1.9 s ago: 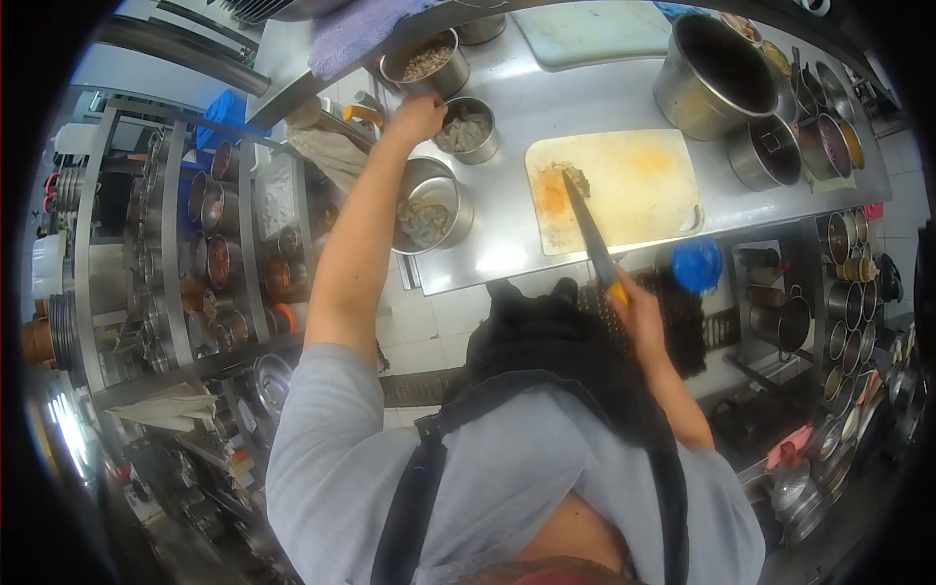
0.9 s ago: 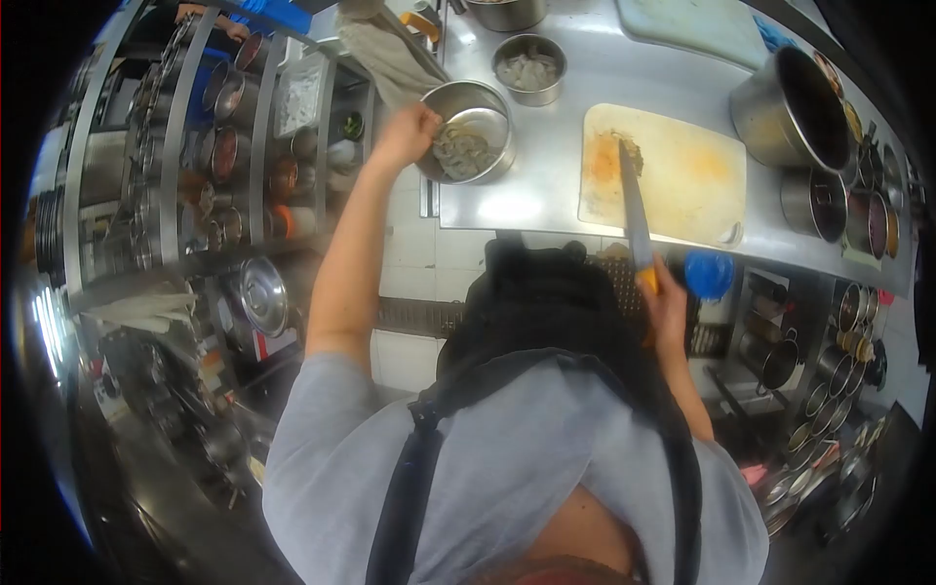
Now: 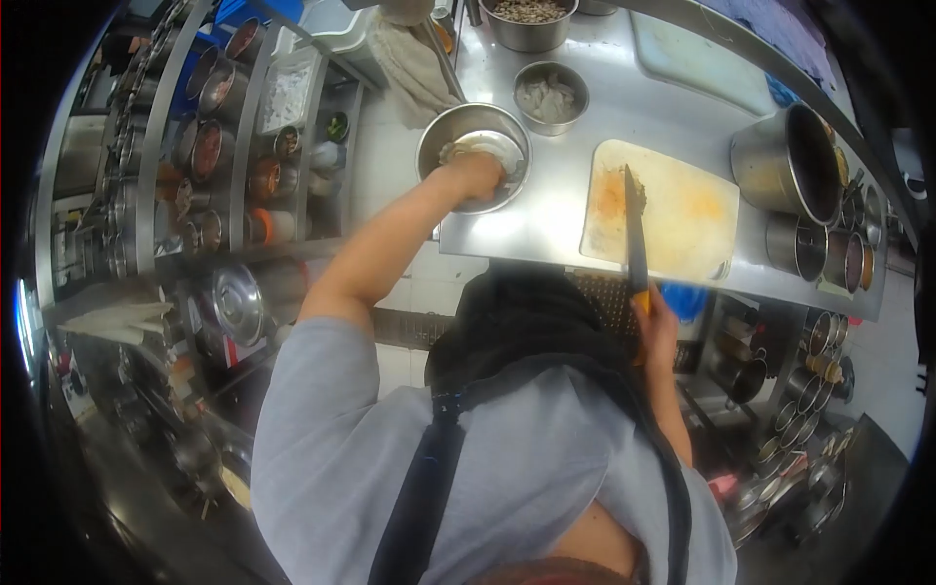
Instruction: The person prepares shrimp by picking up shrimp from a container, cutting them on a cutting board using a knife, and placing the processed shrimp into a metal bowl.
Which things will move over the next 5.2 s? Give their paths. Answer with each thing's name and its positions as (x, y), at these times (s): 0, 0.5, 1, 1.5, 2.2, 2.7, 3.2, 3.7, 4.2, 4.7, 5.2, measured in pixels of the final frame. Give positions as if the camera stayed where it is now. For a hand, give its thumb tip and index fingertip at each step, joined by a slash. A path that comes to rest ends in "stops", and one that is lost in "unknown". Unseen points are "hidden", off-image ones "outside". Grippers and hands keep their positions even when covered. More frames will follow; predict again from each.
chef's knife with yellow handle: (638, 257) (626, 257) (626, 261) (621, 270) (626, 260) (617, 261) (608, 271) (620, 267) stops
raw grey shrimp: hidden (522, 115) hidden hidden (628, 172) (618, 181) (613, 181) (611, 186) (615, 171) (547, 99) hidden
left hand: (484, 191)/(491, 186) (521, 108)/(517, 98) (506, 166)/(505, 163) (504, 165)/(502, 152) (617, 173)/(620, 165) (613, 186)/(615, 181) (609, 188)/(613, 179) (611, 186)/(609, 178) (614, 182)/(614, 158) (542, 99)/(539, 87) (471, 166)/(470, 152)
right hand: (635, 303)/(650, 279) (620, 302)/(636, 287) (615, 310)/(628, 298) (613, 313)/(624, 297) (615, 298)/(634, 279) (604, 293)/(624, 271) (599, 308)/(613, 283) (604, 303)/(627, 281) (607, 311)/(630, 288) stops

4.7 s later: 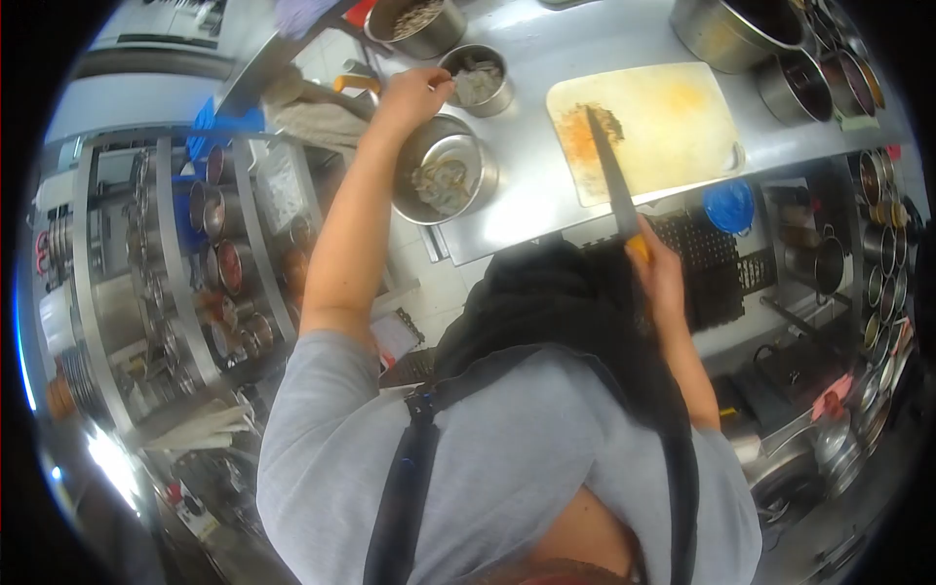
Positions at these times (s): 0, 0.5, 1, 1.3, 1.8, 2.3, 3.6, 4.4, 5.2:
chef's knife with yellow handle: (620, 200) (626, 200) (646, 195) (629, 199) (620, 202) (615, 215) (621, 211) (622, 205) (623, 197)
raw grey shrimp: hidden (449, 174) (460, 121) (579, 126) (581, 127) (577, 132) (565, 118) hidden hidden
left hand: (451, 87)/(447, 78) (441, 177)/(437, 165) (452, 118)/(454, 110) (573, 136)/(574, 125) (576, 135)/(580, 128) (575, 139)/(579, 131) (561, 114)/(547, 94) (457, 175)/(454, 167) (469, 102)/(465, 94)
right hand: (630, 251)/(641, 216) (632, 249)/(644, 215) (651, 241)/(659, 207) (639, 248)/(647, 213) (622, 244)/(635, 212) (617, 255)/(628, 223) (626, 259)/(639, 225) (645, 252)/(647, 227) (637, 241)/(643, 215)

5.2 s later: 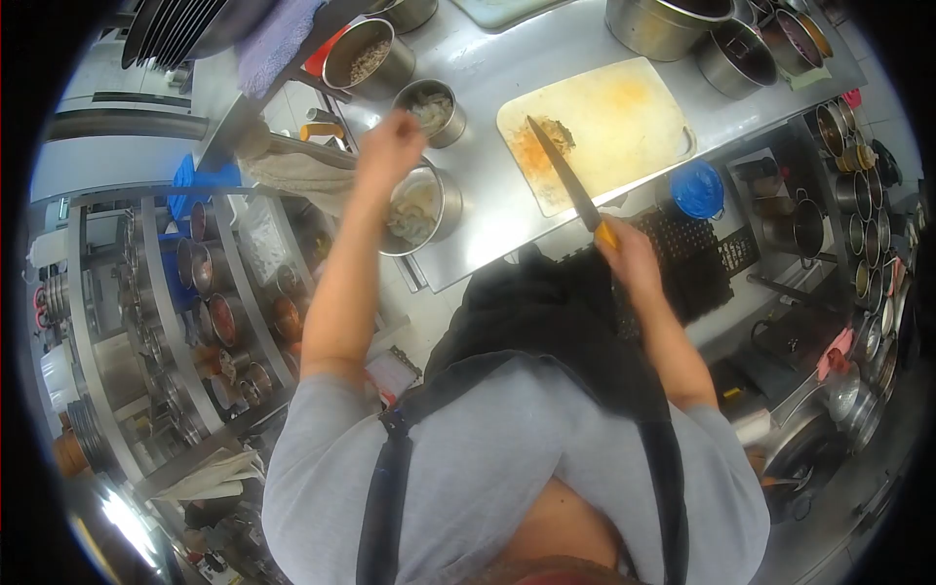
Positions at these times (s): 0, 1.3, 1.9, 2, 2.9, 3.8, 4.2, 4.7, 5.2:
raw grey shrimp: (423, 133) (531, 150) (536, 131) (534, 128) hidden hidden hidden hidden hidden
raw grey shrimp: hidden hidden hidden hidden hidden (420, 178) (475, 113) (532, 131) (528, 140)
left hand: (421, 135)/(417, 128) (536, 155)/(532, 149) (539, 144)/(533, 131) (537, 144)/(529, 128) (419, 220)/(411, 207) (414, 193)/(409, 183) (471, 116)/(462, 111) (532, 142)/(532, 135) (534, 146)/(531, 141)
right hand: (601, 239)/(603, 213) (575, 246)/(582, 216) (594, 253)/(601, 220) (598, 252)/(607, 219) (598, 245)/(604, 212) (597, 248)/(596, 214) (613, 240)/(614, 204) (593, 241)/(601, 211) (583, 251)/(589, 220)

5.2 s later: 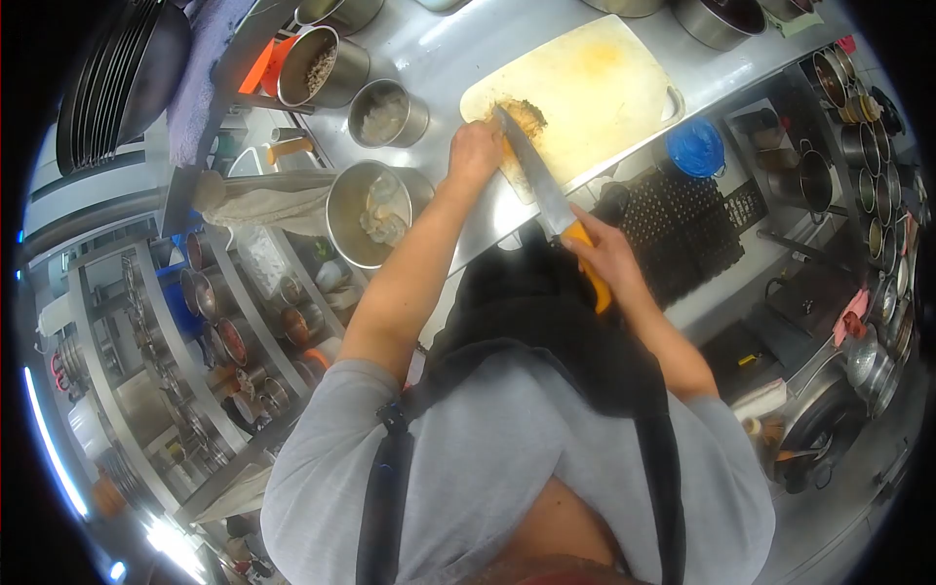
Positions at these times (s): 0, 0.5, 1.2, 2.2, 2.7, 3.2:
chef's knife with yellow handle: (550, 199) (563, 189) (565, 193) (548, 194) (551, 180) (547, 179)
raw grey shrimp: (494, 126) (498, 122) (429, 107) hidden hidden hidden
raw grey shrimp: hidden hidden hidden (384, 186) (459, 130) (492, 120)
left hand: (501, 131)/(498, 126) (496, 126)/(495, 125) (418, 108)/(413, 92) (374, 187)/(373, 187) (449, 137)/(449, 127) (491, 131)/(495, 124)
right hand: (564, 241)/(569, 205) (576, 230)/(581, 192) (583, 237)/(589, 201) (583, 230)/(580, 208) (577, 223)/(578, 196) (562, 221)/(568, 188)

